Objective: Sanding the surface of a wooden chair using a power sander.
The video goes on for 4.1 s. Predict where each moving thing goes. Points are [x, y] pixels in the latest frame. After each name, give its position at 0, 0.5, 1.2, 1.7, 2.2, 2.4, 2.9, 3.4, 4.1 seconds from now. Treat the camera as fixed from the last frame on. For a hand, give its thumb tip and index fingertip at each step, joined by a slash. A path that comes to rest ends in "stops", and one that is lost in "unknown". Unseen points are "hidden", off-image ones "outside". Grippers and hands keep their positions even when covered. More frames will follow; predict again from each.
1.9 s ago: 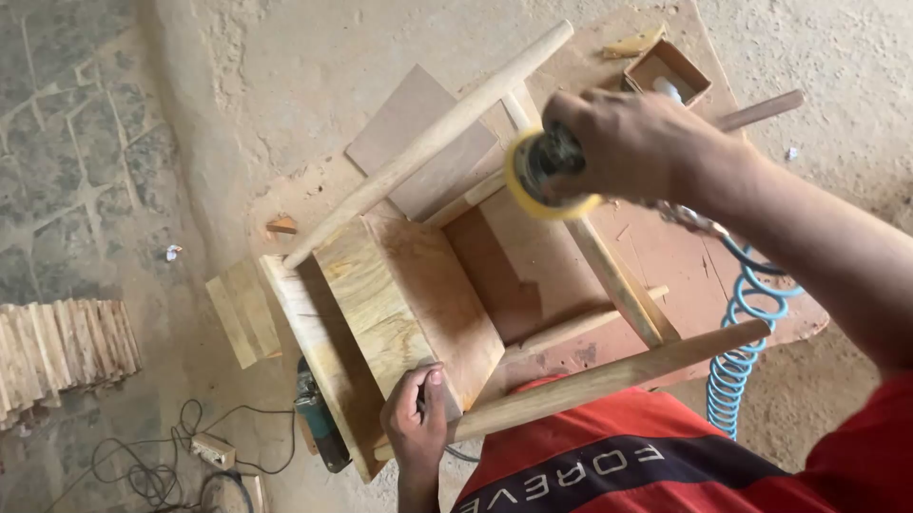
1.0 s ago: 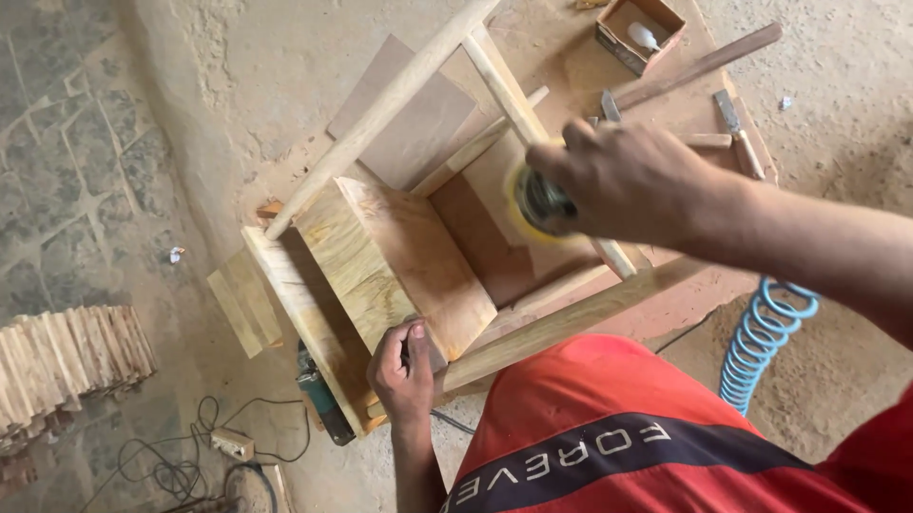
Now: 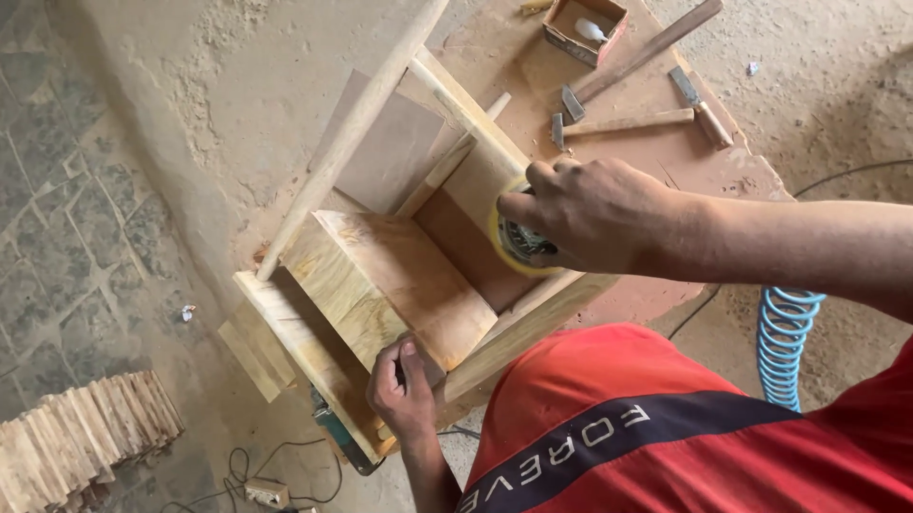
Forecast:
air sander with yellow pad: [525, 231] [538, 226] [550, 189] [535, 182] [553, 215] [544, 198] [415, 89] [529, 175] [443, 109]
wooden chair frame: [435, 256] [430, 260] [432, 250] [429, 247] [427, 247] [430, 244] [431, 247] [429, 241] [431, 236]
right hand: [540, 240]/[521, 200] [552, 262]/[527, 205] [557, 217]/[541, 152] [552, 216]/[526, 150] [591, 242]/[535, 196] [576, 219]/[555, 172] [426, 112]/[401, 52] [556, 194]/[528, 141] [454, 127]/[443, 74]

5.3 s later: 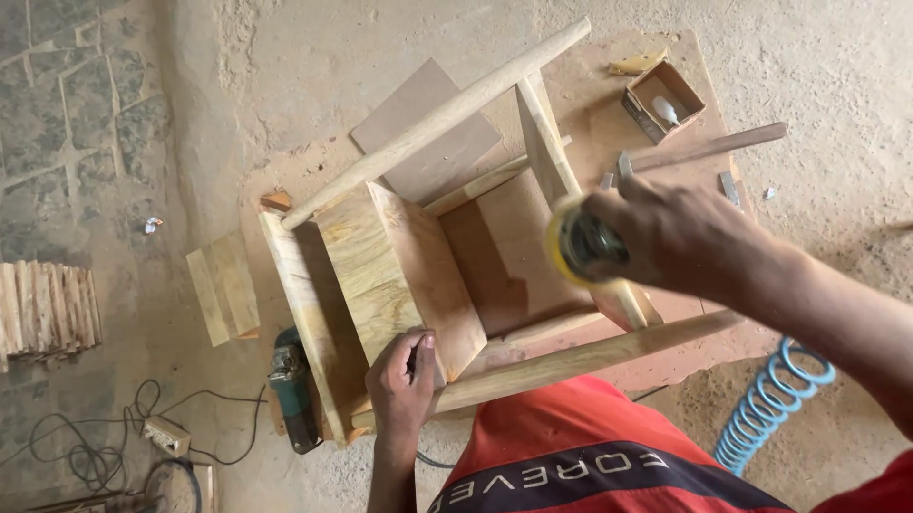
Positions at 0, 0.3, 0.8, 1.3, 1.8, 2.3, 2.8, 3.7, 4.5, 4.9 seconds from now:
air sander with yellow pad: [585, 241] [588, 191] [598, 235] [544, 124] [570, 198] [549, 133] [603, 179] [645, 276] [571, 168] [550, 140]
right hand: [597, 255]/[589, 206] [598, 198]/[602, 156] [615, 250]/[607, 204] [554, 132]/[556, 87] [569, 211]/[570, 161] [561, 144]/[557, 96] [611, 203]/[613, 147] [662, 311]/[650, 244] [573, 179]/[582, 133] [546, 161]/[552, 92]

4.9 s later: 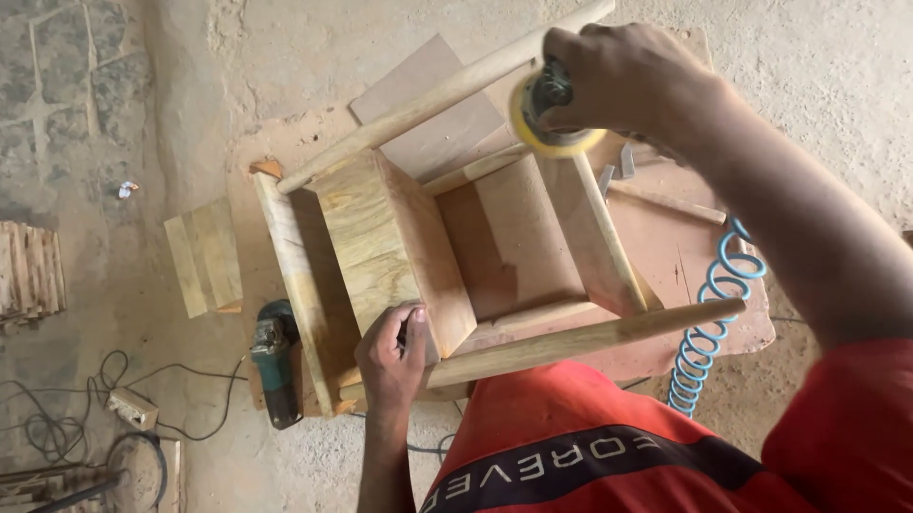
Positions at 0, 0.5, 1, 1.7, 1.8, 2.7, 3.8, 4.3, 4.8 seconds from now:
air sander with yellow pad: [552, 105] [618, 253] [622, 311] [664, 302] [693, 298] [668, 284] [760, 389] [735, 360] [703, 323]
wooden chair frame: [471, 231] [438, 237] [429, 236] [410, 221] [407, 220] [437, 214] [457, 238] [437, 203] [446, 217]
left hand: [419, 314]/[419, 309] [431, 299]/[429, 297] [420, 300]/[424, 296] [421, 315]/[428, 313] [420, 317]/[427, 314] [370, 148]/[371, 144] [408, 168]/[391, 126] [419, 214]/[411, 194] [492, 323]/[484, 303]
right hand: [547, 126]/[558, 58] [634, 281]/[643, 224] [627, 337]/[635, 296] [634, 318]/[718, 304] [660, 317]/[743, 299] [637, 304]/[710, 296] [779, 417]/[745, 375] unknown

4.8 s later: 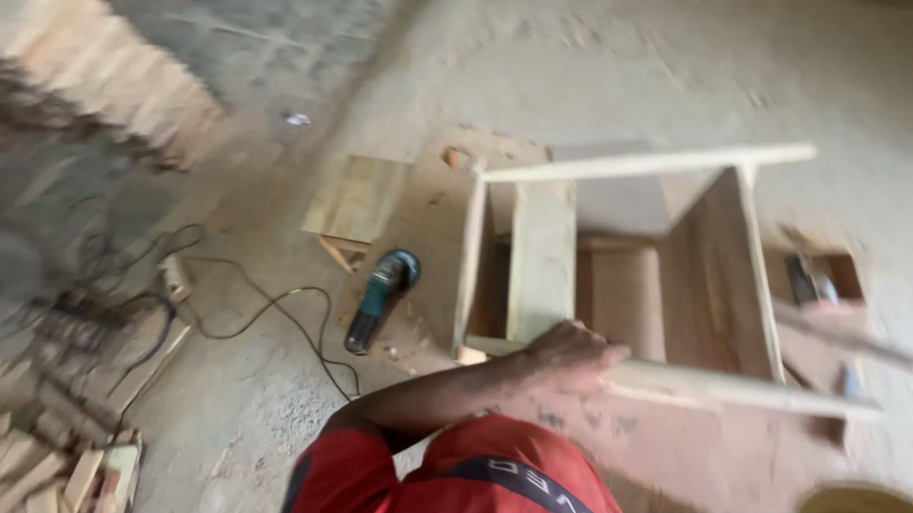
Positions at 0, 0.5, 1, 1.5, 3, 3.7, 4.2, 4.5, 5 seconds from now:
air sander with yellow pad: [824, 476] [830, 403] [703, 362] [861, 400] [885, 375] [822, 346] [705, 363] [574, 320] [510, 300]
wooden chair frame: [613, 271] [633, 252] [646, 253] [644, 247] [663, 302] [638, 302] [631, 299] [619, 285] [616, 272]
left hand: [605, 381]/[607, 360] [539, 347]/[562, 297] [535, 306]/[545, 290] [533, 302]/[542, 292] [543, 301]/[549, 297] [525, 295]/[524, 266] [508, 269]/[496, 235] [499, 260]/[491, 228] [497, 258]/[493, 223]

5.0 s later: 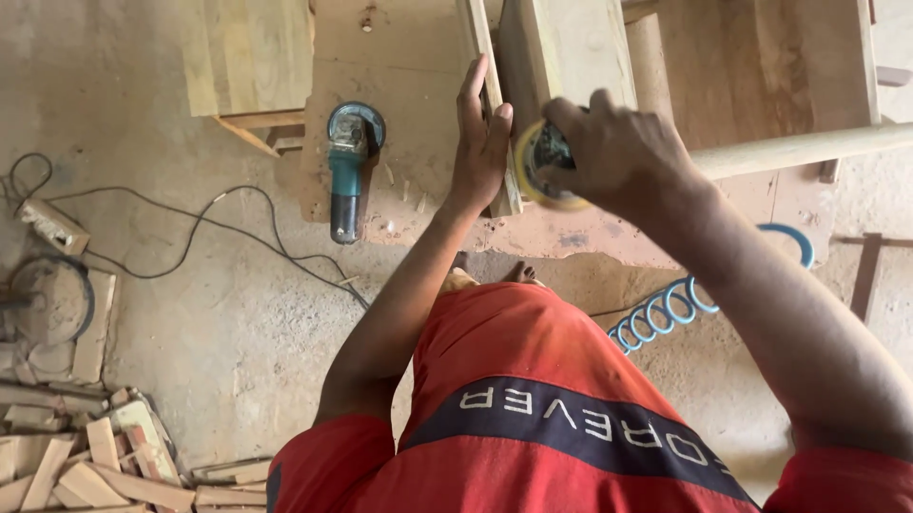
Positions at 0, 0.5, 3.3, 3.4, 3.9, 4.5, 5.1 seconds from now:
air sander with yellow pad: [549, 161] [599, 180] outside outside outside outside outside
wooden chair frame: [656, 86] [674, 80] [757, 79] [757, 79] [782, 97] [765, 87] [730, 78]
left hand: [504, 108]/[482, 59] [509, 114]/[490, 63] [408, 302]/[407, 303] [439, 282]/[439, 286] [646, 214]/[636, 201] [650, 221]/[637, 206] [665, 226]/[652, 190]
right hand: [539, 182]/[560, 119] [585, 215]/[612, 159] outside outside outside outside outside

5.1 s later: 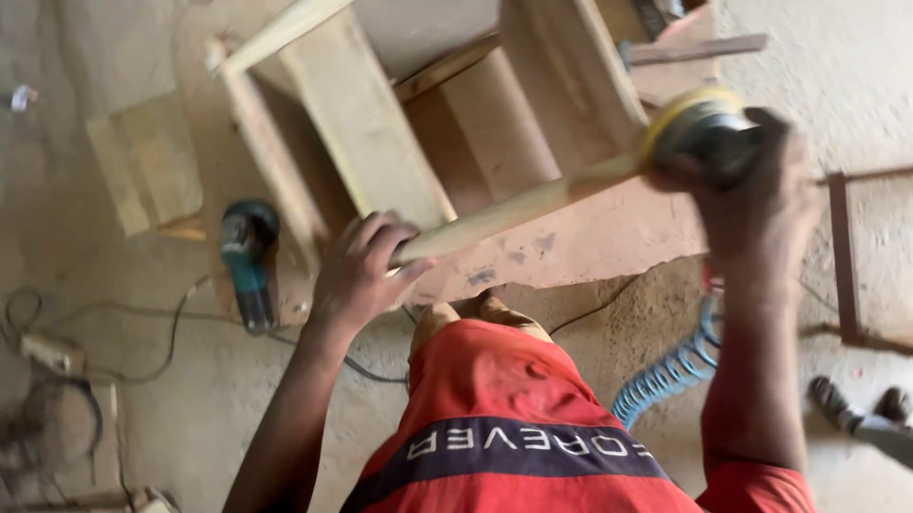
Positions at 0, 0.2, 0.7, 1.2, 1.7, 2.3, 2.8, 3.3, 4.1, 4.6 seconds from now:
air sander with yellow pad: [702, 143] [662, 138] [452, 201] [294, 173] [294, 221] [294, 215] [288, 200] [283, 193] [302, 209] [310, 227]
wooden chair frame: [442, 128] [439, 123] [422, 111] [430, 95] [445, 100] [457, 113] [466, 107] [472, 105] [452, 109] [467, 97]
left hand: [431, 262]/[409, 233] [426, 255]/[418, 227] [361, 283]/[335, 246] [387, 239]/[345, 198] [401, 246]/[387, 219] [399, 258]/[393, 237] [410, 257]/[405, 240] [414, 254]/[410, 243] [399, 253]/[396, 243] [416, 260]/[406, 238]
right hand: [655, 171]/[750, 120] [641, 164]/[705, 118] [448, 231]/[469, 183] [298, 196]/[294, 134] [302, 239]/[291, 185] [301, 244]/[295, 188] [297, 235]/[292, 179] [290, 223]/[287, 165] [314, 240]/[308, 181] [322, 257]/[314, 195]

